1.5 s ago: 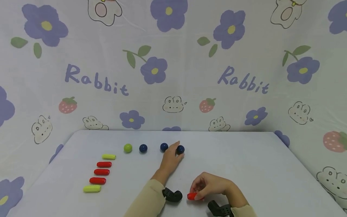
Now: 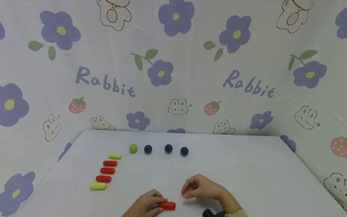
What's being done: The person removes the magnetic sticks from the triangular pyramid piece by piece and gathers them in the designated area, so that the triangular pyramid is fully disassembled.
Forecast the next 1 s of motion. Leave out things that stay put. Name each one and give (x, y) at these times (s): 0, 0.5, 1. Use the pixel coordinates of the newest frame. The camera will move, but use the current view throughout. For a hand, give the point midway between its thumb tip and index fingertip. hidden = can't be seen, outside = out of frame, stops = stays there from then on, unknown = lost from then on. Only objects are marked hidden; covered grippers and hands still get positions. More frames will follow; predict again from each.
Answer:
red magnetic stick: (167, 206) (134, 206) (105, 201)
left hand: (170, 196) (141, 196) (114, 193)

